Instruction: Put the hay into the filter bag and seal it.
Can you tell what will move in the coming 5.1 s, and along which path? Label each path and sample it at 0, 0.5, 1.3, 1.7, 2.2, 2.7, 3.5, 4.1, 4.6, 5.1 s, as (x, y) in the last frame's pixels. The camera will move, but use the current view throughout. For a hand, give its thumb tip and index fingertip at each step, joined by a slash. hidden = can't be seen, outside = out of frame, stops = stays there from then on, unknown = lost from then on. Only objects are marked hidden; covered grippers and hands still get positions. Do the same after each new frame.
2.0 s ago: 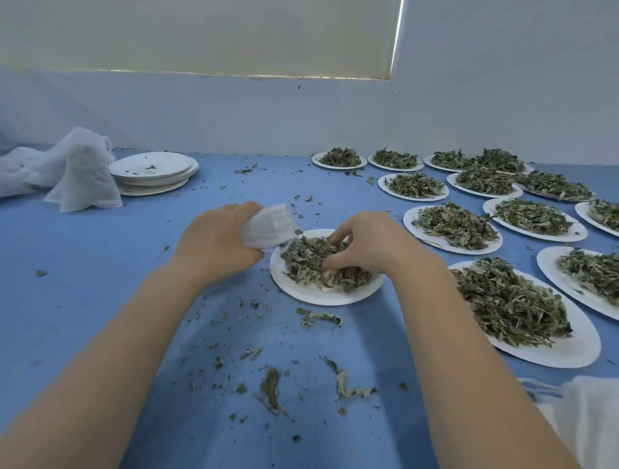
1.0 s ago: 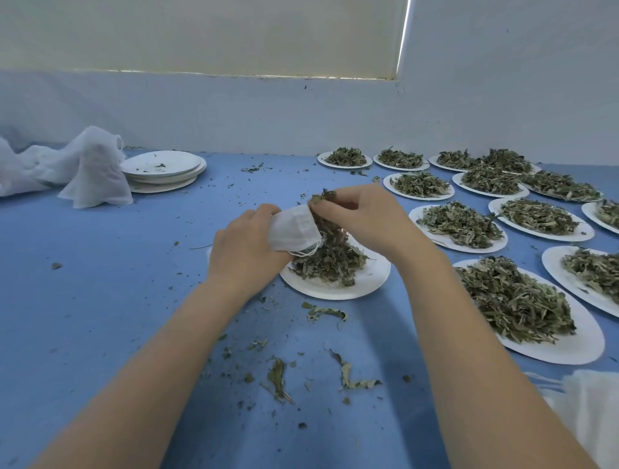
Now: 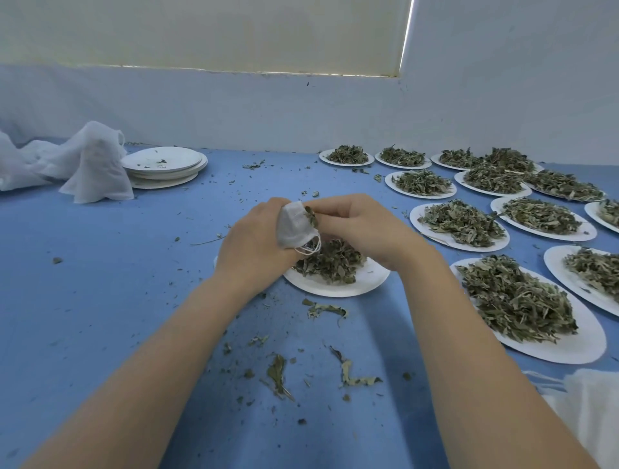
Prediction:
white drawstring filter bag: (292, 226) (292, 224) (288, 228) (284, 236) (276, 248) (295, 253) (290, 236) (313, 229) (307, 225) (287, 214)
left hand: (308, 238)/(294, 206) (312, 235)/(293, 213) (293, 240)/(286, 212) (287, 251)/(287, 225) (282, 260)/(280, 230) (300, 268)/(297, 236) (285, 247)/(282, 216) (317, 234)/(304, 208) (320, 230)/(312, 197) (284, 235)/(282, 187)
right hand: (312, 221)/(288, 216) (315, 219)/(306, 205) (316, 234)/(303, 231) (334, 256)/(312, 271) (323, 308)/(309, 304) (312, 247)/(309, 249) (329, 232)/(328, 219) (313, 222)/(298, 218) (313, 222)/(309, 233) (300, 212)/(286, 202)

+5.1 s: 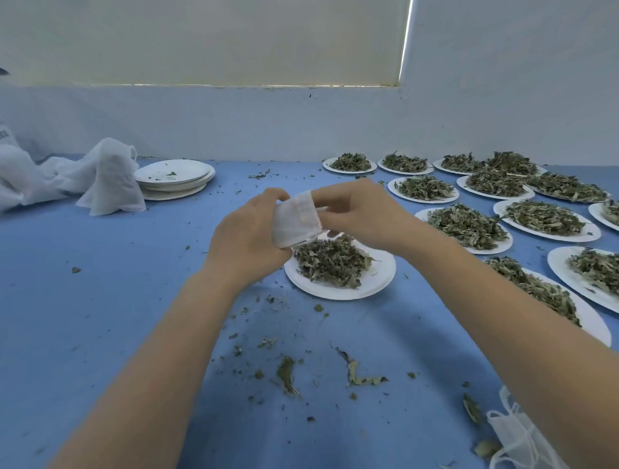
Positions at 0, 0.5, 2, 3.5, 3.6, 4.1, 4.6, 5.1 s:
white drawstring filter bag: (293, 221) (286, 234) (300, 233) (300, 232) (299, 233) (302, 239) (318, 243) (322, 233)
left hand: (290, 241)/(287, 196) (274, 249)/(269, 216) (317, 248)/(296, 211) (287, 246)/(285, 210) (288, 245)/(286, 210) (291, 248)/(293, 213) (319, 257)/(313, 223) (332, 242)/(318, 208)
right hand: (306, 218)/(292, 210) (321, 255)/(321, 242) (320, 233)/(309, 229) (329, 263)/(344, 244) (332, 268)/(339, 246) (352, 222)/(355, 228) (332, 235)/(321, 231) (345, 235)/(312, 229)

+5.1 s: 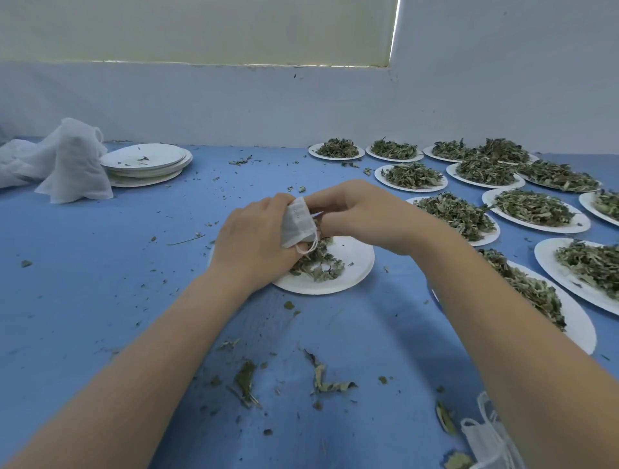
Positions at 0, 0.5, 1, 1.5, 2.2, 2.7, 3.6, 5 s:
white drawstring filter bag: (296, 223) (290, 223) (300, 222) (272, 208) (270, 220) (287, 224) (290, 215) (261, 224)
left hand: (306, 234)/(292, 196) (309, 232)/(294, 198) (303, 232)/(292, 196) (283, 222)/(269, 178) (288, 233)/(269, 206) (290, 238)/(284, 204) (317, 234)/(288, 217) (270, 237)/(260, 207)
right hand: (318, 226)/(281, 220) (301, 215)/(296, 202) (289, 213)/(282, 214) (310, 208)/(314, 235) (316, 244)/(318, 245) (314, 215)/(305, 214) (292, 217)/(283, 214) (289, 247)/(309, 248)

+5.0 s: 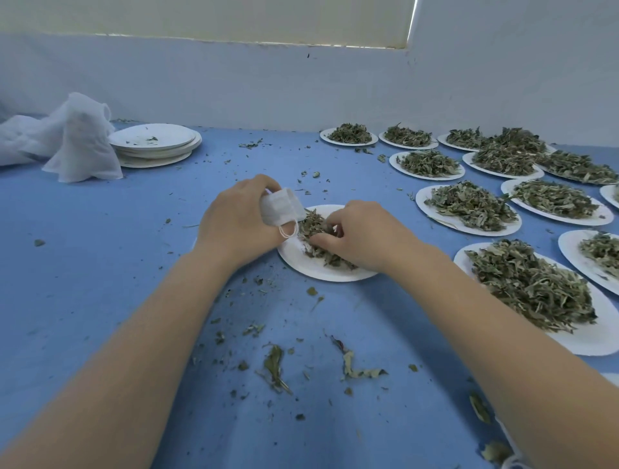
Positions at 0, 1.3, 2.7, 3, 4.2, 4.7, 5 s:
white drawstring filter bag: (280, 208) (297, 201) (271, 200) (276, 207) (292, 192) (289, 186) (273, 202)
bunch of dried hay leaves: (324, 244) (324, 244) (324, 244) (324, 244) (320, 135) (321, 130) (297, 126)
left hand: (290, 221)/(280, 190) (329, 214)/(314, 201) (285, 210)/(272, 197) (291, 219)/(278, 199) (322, 210)/(299, 202) (322, 203)/(301, 200) (309, 179)/(298, 174)
right hand: (309, 232)/(327, 234) (315, 196)/(297, 201) (347, 209)/(300, 218) (320, 225)/(312, 216) (314, 132)/(317, 120) (317, 129)/(327, 115) (296, 135)/(304, 115)

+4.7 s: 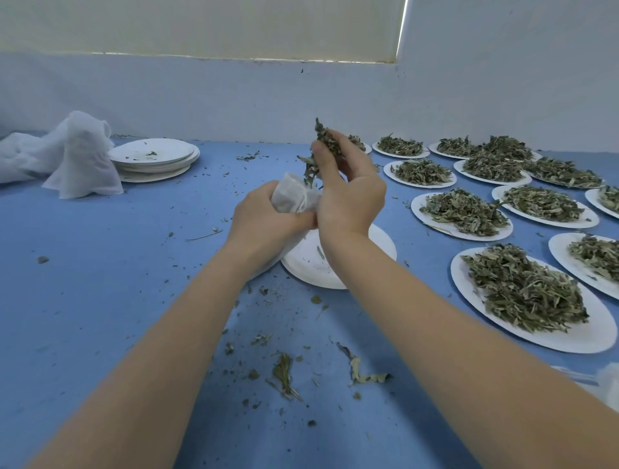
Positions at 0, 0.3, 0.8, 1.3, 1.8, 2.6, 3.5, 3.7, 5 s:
white drawstring filter bag: (292, 199) (276, 214) (276, 191) (288, 200) (303, 210) (304, 213) (288, 213) (292, 215) (298, 209)
bunch of dried hay leaves: (324, 148) (307, 147) (306, 181) (308, 193) hidden hidden hidden hidden hidden
left hand: (324, 214)/(303, 212) (310, 192)/(299, 187) (307, 198)/(285, 184) (299, 213)/(285, 188) (317, 222)/(300, 211) (330, 236)/(315, 193) (297, 229)/(284, 209) (297, 233)/(286, 211) (306, 224)/(297, 209)
right hand: (317, 144)/(326, 131) (297, 150)/(306, 132) (306, 186)/(296, 176) (298, 206)/(288, 202) (299, 207)/(300, 214) (308, 218)/(295, 226) (366, 230)/(328, 252) (369, 240)/(330, 258) (285, 198)/(286, 203)

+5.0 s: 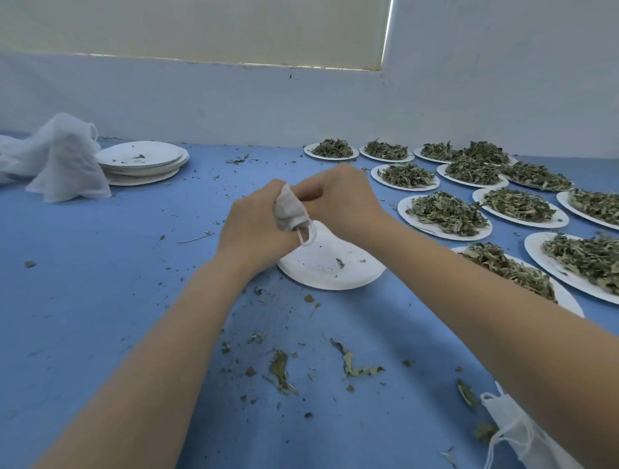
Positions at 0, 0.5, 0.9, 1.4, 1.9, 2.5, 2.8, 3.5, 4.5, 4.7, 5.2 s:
white drawstring filter bag: (290, 211) (294, 218) (272, 213) (221, 219) (167, 191) (124, 162) (85, 151) (43, 133) hidden hidden hidden
white paper plate: (331, 256) (331, 256) (328, 250) (323, 238) (230, 214) (198, 130) (151, 125) (114, 136) (149, 146) stops
paper plate heaped with hay: (511, 278) (511, 278) (511, 278) (511, 278) (511, 278) (511, 278) hidden hidden (499, 279) (514, 290) (484, 272)
left hand: (298, 225)/(289, 211) (309, 243)/(301, 197) (282, 235)/(263, 204) (243, 223)/(213, 208) (189, 183)/(157, 171) (146, 155)/(116, 156) (111, 146)/(80, 150) (78, 154)/(14, 119) (488, 272)/(457, 262) (476, 278)/(467, 277) (444, 259)/(458, 268)
right hand: (278, 200)/(279, 205) (310, 227)/(287, 216) (300, 289)/(345, 231) (287, 277)/(340, 219) (219, 248)/(246, 223) (189, 160)/(221, 146) (143, 145)/(169, 132) (95, 164)/(134, 133) (516, 316)/(546, 239) (538, 317)/(615, 331) (475, 304)/(526, 300)

